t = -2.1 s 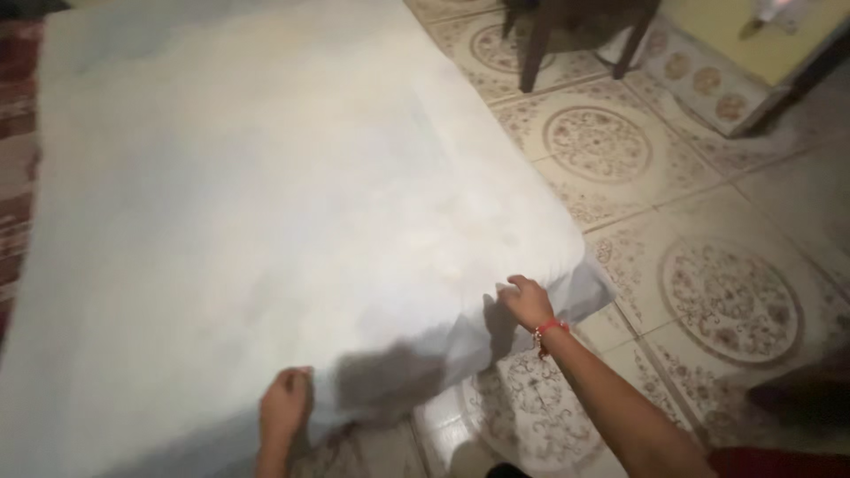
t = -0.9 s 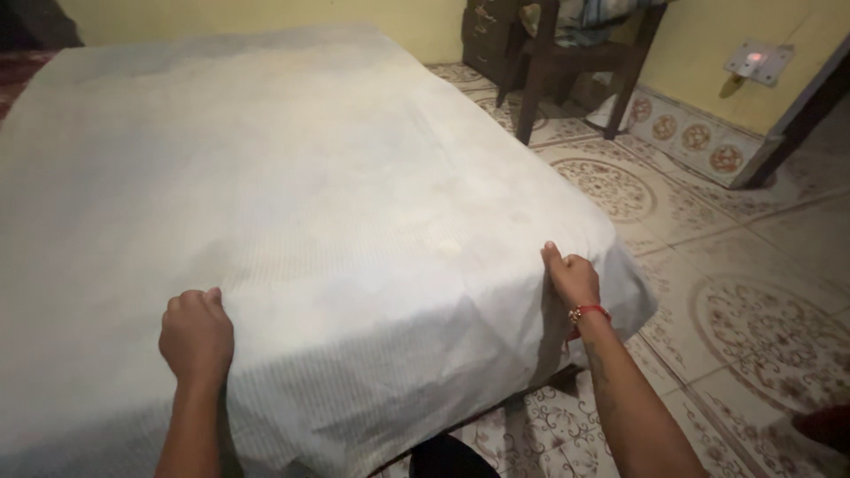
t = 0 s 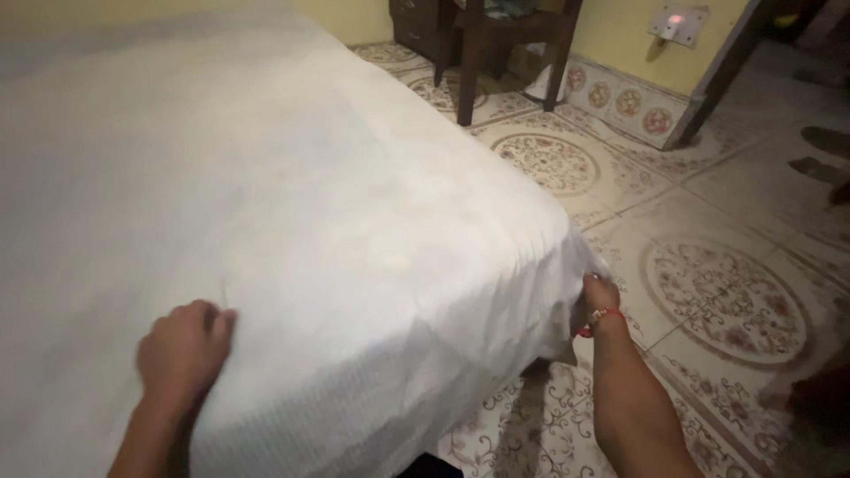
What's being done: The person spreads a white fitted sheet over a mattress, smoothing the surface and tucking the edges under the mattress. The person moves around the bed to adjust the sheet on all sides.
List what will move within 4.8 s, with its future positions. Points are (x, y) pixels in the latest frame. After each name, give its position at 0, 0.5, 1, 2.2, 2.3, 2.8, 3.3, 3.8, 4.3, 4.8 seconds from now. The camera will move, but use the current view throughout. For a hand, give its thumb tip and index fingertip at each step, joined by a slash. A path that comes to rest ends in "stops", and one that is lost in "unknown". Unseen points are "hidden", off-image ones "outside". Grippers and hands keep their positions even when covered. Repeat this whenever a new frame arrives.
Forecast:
white bed sheet: (246, 219) (241, 211) (171, 239) (179, 244) (184, 243) (220, 228) (241, 222) (214, 240) (159, 281) (126, 289)
left hand: (228, 313)/(213, 320) (407, 227)/(410, 232) (408, 214)/(419, 207) (365, 362)/(358, 355) (393, 363)/(376, 357) (357, 268)/(328, 270) (356, 271)/(321, 263) (315, 274)/(305, 281) (55, 381)/(16, 407) outside
right hand: (588, 277)/(599, 288) (539, 206)/(538, 200) (424, 241)/(428, 241) (555, 246)/(544, 247) (574, 259)/(564, 260) (597, 223)/(597, 234) (621, 239)/(621, 251) (580, 257)/(597, 246) (341, 265)/(355, 241) (343, 265)/(360, 253)

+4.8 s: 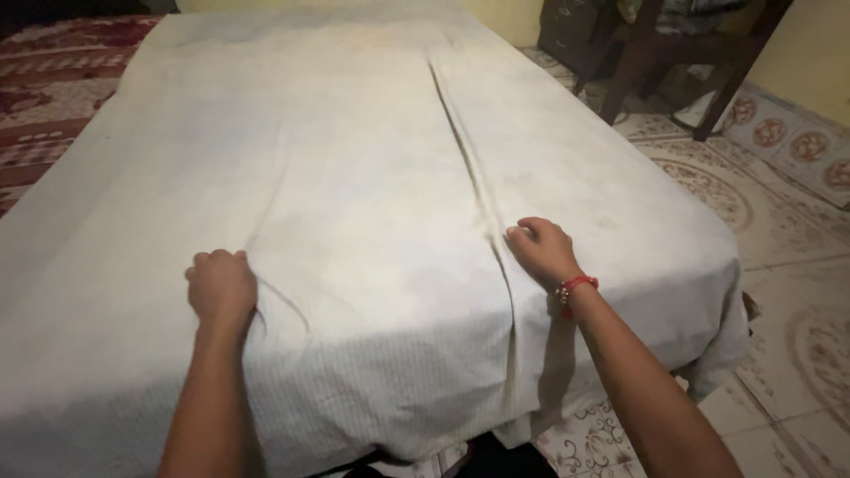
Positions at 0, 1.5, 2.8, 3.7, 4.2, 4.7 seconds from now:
white bed sheet: (345, 206) (353, 179) (347, 119) (348, 119) (348, 111) (348, 142)
left hand: (241, 253)/(227, 265) (259, 190)/(252, 196) (235, 164)/(233, 180) (241, 127)/(236, 142) (247, 138)/(231, 145) (227, 207)/(199, 201)
right hand: (511, 230)/(522, 225) (481, 199)/(499, 189) (461, 155)/(480, 144) (438, 122)/(445, 116) (437, 124)/(442, 118) (490, 164)/(514, 155)

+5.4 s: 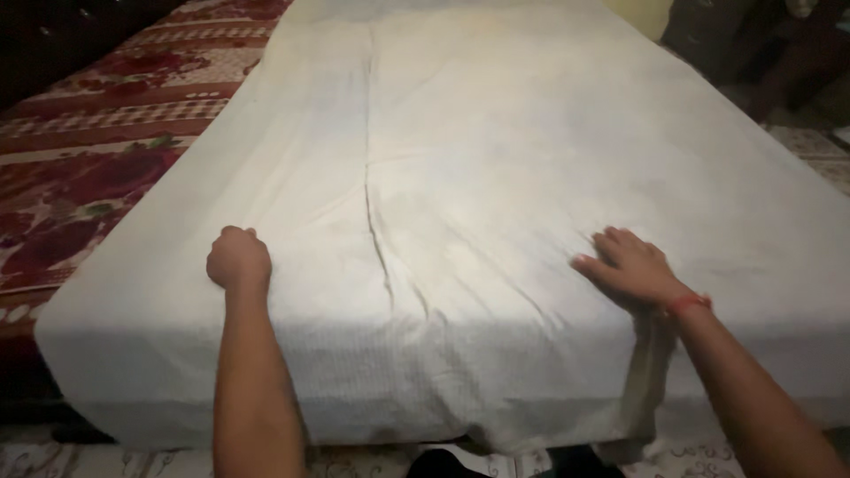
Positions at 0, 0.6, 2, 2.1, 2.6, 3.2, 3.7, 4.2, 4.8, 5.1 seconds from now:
white bed sheet: (445, 193) (460, 208) (466, 218) (468, 220) (400, 182) (398, 176) (404, 173) (394, 174) (385, 174) (382, 180)
left hand: (246, 236)/(235, 247) (320, 270)/(279, 284) (261, 316)/(257, 324) (244, 317)/(239, 326) (124, 281)/(102, 292) (78, 284)/(52, 291) (22, 310)/(27, 317) (27, 328)/(29, 341) (167, 221)/(128, 221) (141, 226)/(141, 230)
right hand: (584, 261)/(600, 248) (687, 261)/(671, 257) (564, 269)/(585, 241) (491, 259)/(506, 229) (368, 247)/(385, 231) (362, 242)/(376, 225) stops

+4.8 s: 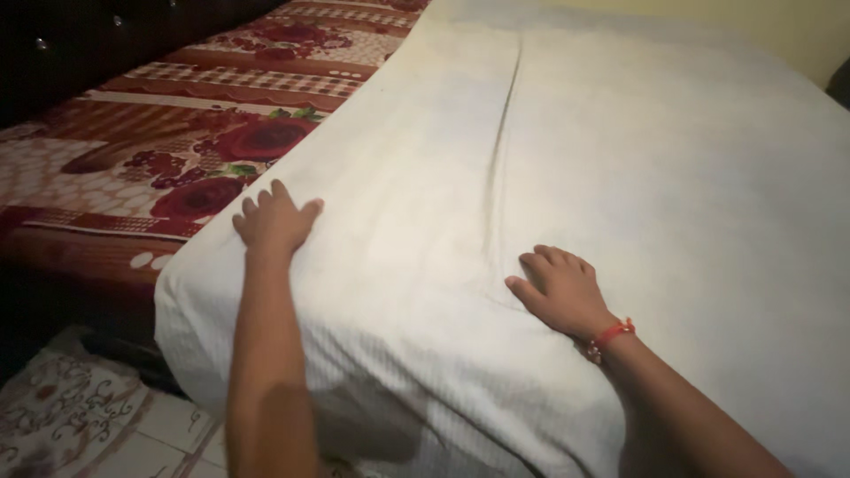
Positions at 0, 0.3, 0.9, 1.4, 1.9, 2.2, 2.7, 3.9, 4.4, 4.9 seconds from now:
white bed sheet: (551, 212) (543, 218) (531, 175) (524, 132) (530, 122) (524, 110) (517, 102) (522, 74) (518, 81) (523, 85)
left hand: (306, 207)/(269, 197) (278, 204)/(274, 207) (318, 174)/(301, 169) (349, 146)/(342, 154) (355, 133)/(345, 137) (395, 106)/(381, 105) (402, 85)/(386, 89) (418, 57)/(414, 62) (432, 57)/(419, 55) (416, 54)/(410, 57)
right hand: (513, 284)/(524, 260) (515, 287)/(525, 262) (532, 173)/(549, 161) (533, 154)/(545, 151) (517, 127)/(529, 123) (515, 130)/(525, 124) (516, 131)/(525, 124) (502, 83)/(524, 72) stops

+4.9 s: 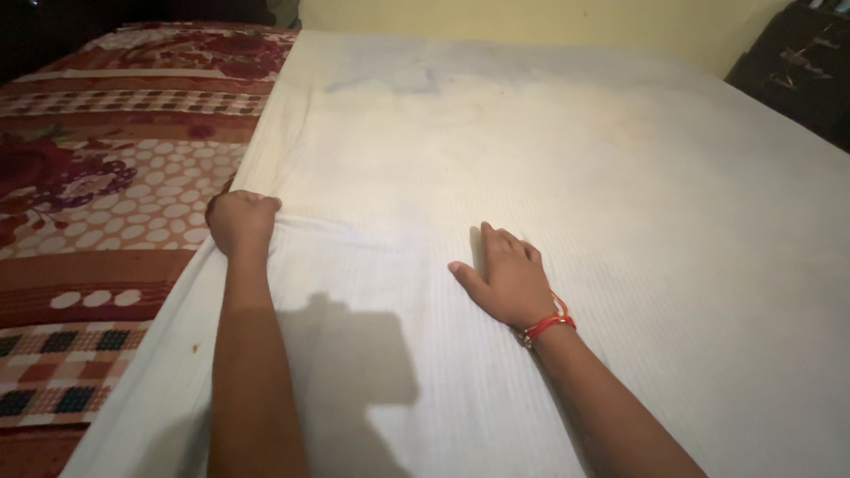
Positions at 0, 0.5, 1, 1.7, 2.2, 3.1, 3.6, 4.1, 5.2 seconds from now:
white bed sheet: (491, 246) (462, 252) (457, 241) (413, 267) (435, 401) outside hidden hidden hidden
left hand: (273, 202)/(262, 206) (182, 248)/(173, 257) (179, 257)/(176, 258) outside/(64, 466) outside outside unknown
right hand: (457, 267)/(490, 227) (452, 273)/(478, 233) (456, 274)/(477, 241) (457, 267)/(471, 243) outside outside unknown

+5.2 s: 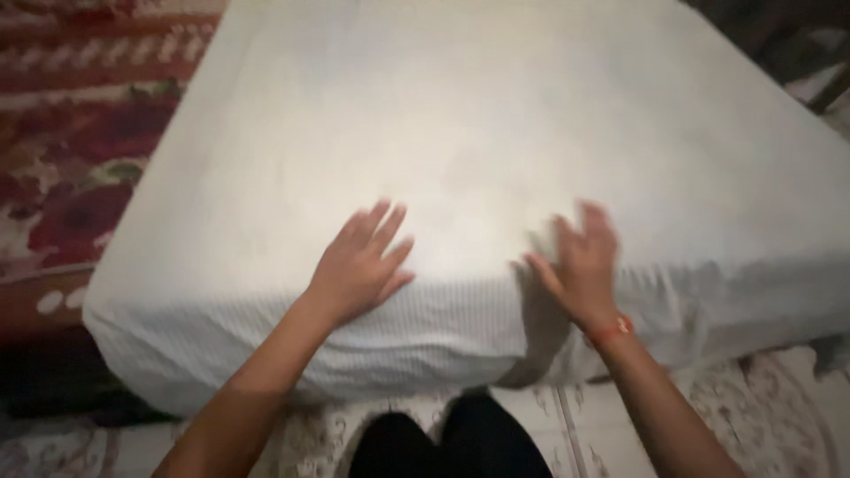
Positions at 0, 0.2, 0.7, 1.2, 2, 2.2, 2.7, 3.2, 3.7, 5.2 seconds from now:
white bed sheet: (438, 166) (444, 136) (416, 63) (410, 25) (372, 23) (368, 29) (355, 15) (380, 32) (415, 70) (478, 173)
left hand: (406, 278)/(406, 245) (438, 155)/(428, 127) (418, 64)/(409, 60) (428, 19)/(416, 10) (239, 12)/(216, 8) (236, 15)/(217, 9) outside (290, 32)/(274, 20) (203, 130)/(178, 116) (301, 273)/(264, 248)
right hand: (533, 262)/(561, 223) (462, 173)/(473, 135) (459, 68)/(466, 63) (431, 25)/(441, 21) (436, 19)/(448, 22) (421, 10)/(441, 19) (229, 64)/(218, 60) (408, 62)/(420, 43) (398, 65)/(411, 55) (698, 252)/(721, 241)

